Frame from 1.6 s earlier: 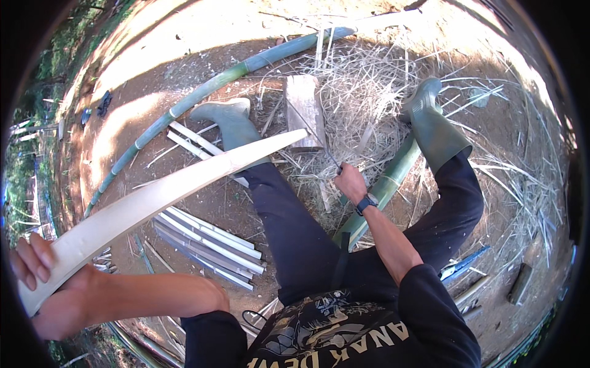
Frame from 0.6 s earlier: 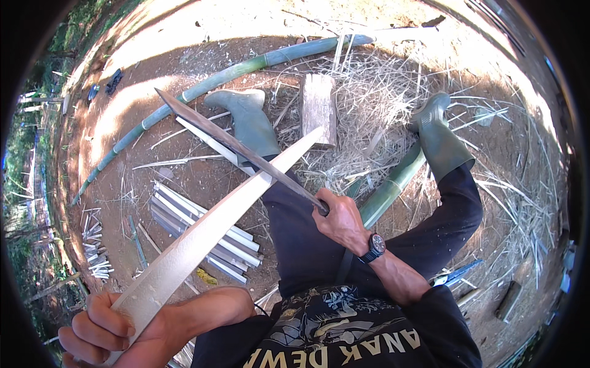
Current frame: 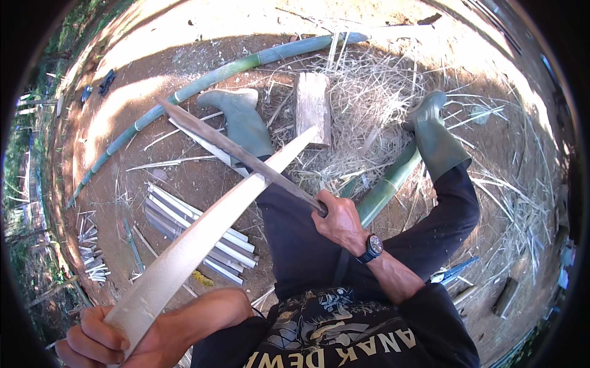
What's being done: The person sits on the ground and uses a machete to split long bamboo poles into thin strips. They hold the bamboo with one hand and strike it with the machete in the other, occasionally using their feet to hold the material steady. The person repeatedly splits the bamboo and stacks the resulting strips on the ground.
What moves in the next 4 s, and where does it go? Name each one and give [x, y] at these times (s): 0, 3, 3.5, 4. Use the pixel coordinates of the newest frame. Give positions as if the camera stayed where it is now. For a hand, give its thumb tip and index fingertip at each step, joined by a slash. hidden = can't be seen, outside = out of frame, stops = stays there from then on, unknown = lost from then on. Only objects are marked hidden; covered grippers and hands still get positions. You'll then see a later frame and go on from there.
machete with wooden handle: [247, 159] [273, 143] [317, 153] [312, 142]
right hand: [319, 207]/[321, 199] [326, 184]/[329, 179] [336, 180]/[339, 177] [336, 181]/[339, 178]

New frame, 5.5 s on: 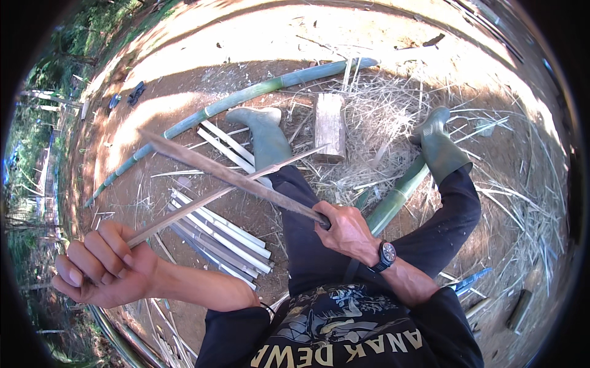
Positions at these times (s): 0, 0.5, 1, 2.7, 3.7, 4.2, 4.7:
machete with wooden handle: [242, 181] [293, 163] [275, 166] [343, 159] [254, 137] [280, 145] [304, 146]
long bamboo strip, pale inside and brown outside: [201, 201] [207, 202] [221, 191] [219, 173] [200, 139] [207, 155] [219, 155]
left hand: [55, 276]/[83, 283] [57, 287]/[90, 295] [49, 280]/[85, 287] [41, 225]/[56, 243] unknown
right hand: [319, 218]/[321, 211] [335, 207]/[336, 201] [335, 207]/[337, 202] [366, 187]/[366, 186] [312, 204]/[314, 197] [326, 207]/[327, 201] [337, 203]/[338, 200]

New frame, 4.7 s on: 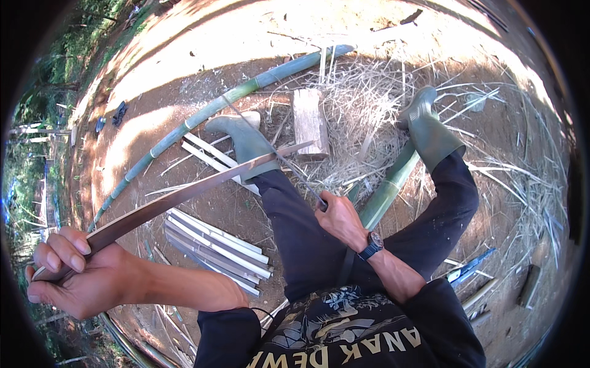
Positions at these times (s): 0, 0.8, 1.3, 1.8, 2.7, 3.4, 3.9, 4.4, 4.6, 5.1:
machete with wooden handle: [279, 155] [298, 154] [324, 156] [327, 153] [359, 164] [356, 166] [340, 158] [311, 116] [330, 186] [448, 122]
long bamboo strip, pale inside and brown outside: [180, 195] [180, 175] [179, 170] [179, 167] [145, 139] [142, 143] [154, 149] [125, 162] hidden [400, 144]
left hand: [36, 300]/[46, 265] [24, 234]/[31, 229] unknown
right hand: [320, 210]/[322, 206] [334, 194]/[335, 191] [344, 188]/[343, 185] [351, 185]/[352, 184] [359, 208]/[360, 206] [355, 209]/[356, 209] [346, 199]/[347, 202] [316, 179]/[317, 171] [305, 145]/[312, 125] [394, 146]/[397, 155]

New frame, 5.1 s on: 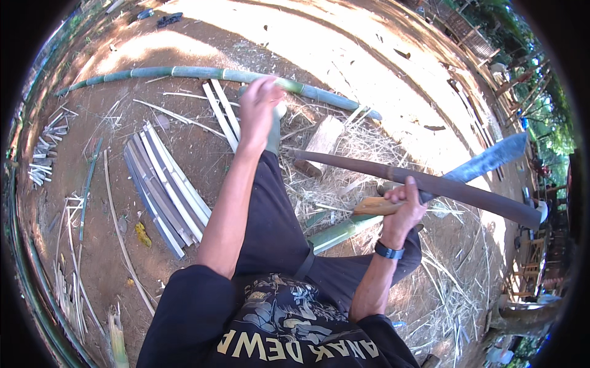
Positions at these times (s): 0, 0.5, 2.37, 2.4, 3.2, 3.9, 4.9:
machete with wooden handle: [447, 180] [435, 208] [301, 145] [294, 135] [315, 148] [323, 169] [329, 177]
long bamboo strip, pale inside and brown outside: [415, 179] [367, 186] [311, 93] [311, 94] [312, 84] [312, 78] [312, 66]
left hand: [271, 81]/[276, 77] [241, 139]/[253, 139] outside/[251, 13] outside/[251, 11] unknown
right hand: [412, 179]/[409, 185] [423, 208]/[418, 220] [314, 198]/[315, 200] [312, 199]/[313, 200] [320, 201]/[320, 199] [325, 201]/[324, 200] [322, 207]/[324, 210]

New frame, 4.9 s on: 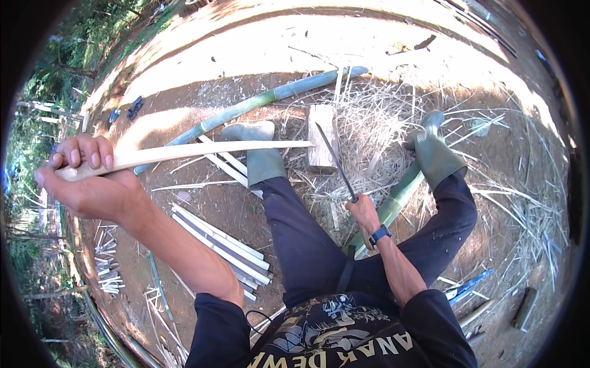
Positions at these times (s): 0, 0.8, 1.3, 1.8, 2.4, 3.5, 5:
machete with wooden handle: [340, 170] [256, 172] [285, 165] [289, 163] [318, 163] [337, 169] [293, 178]
long bamboo strip, pale inside and brown outside: [184, 150] [189, 180] [192, 181] [199, 175] [198, 167] [183, 148] [187, 189]
left hand: [37, 172]/[65, 153] [48, 222]/[72, 218] [51, 221]/[75, 222] [48, 218]/[72, 218] [50, 203]/[71, 214] [42, 189]/[57, 136] [29, 248]/[51, 235]
right hand: [349, 203]/[353, 204] [307, 220]/[311, 216] [321, 213]/[322, 208] [326, 211]/[328, 206] [343, 201]/[343, 197] [347, 204]/[351, 208] [329, 240]/[331, 226]

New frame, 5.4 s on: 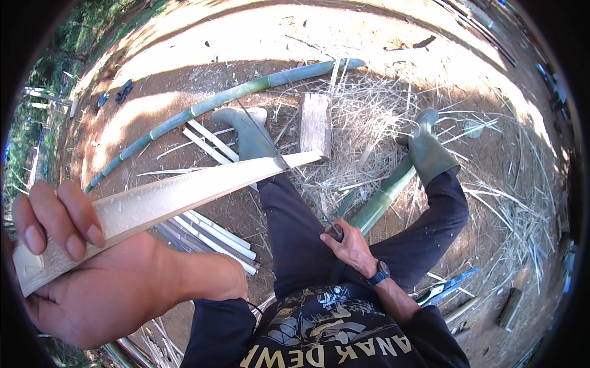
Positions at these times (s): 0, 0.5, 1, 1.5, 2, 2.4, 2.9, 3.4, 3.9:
machete with wooden handle: [291, 171] [288, 159] [293, 158] [296, 156] [292, 149] [287, 148] [324, 164] [277, 168] [265, 166]
long bamboo strip, pale inside and brown outside: [175, 195] [152, 152] [147, 136] [142, 144] [161, 123] [168, 111] [174, 121] [210, 161] [208, 169]
right hand: [323, 236]/[331, 228] [322, 220]/[329, 217] [323, 225]/[331, 219] [325, 223]/[333, 219] [328, 207]/[333, 205] [329, 205]/[332, 202] [343, 212]/[348, 211] [322, 219]/[325, 213] [316, 217]/[317, 209]

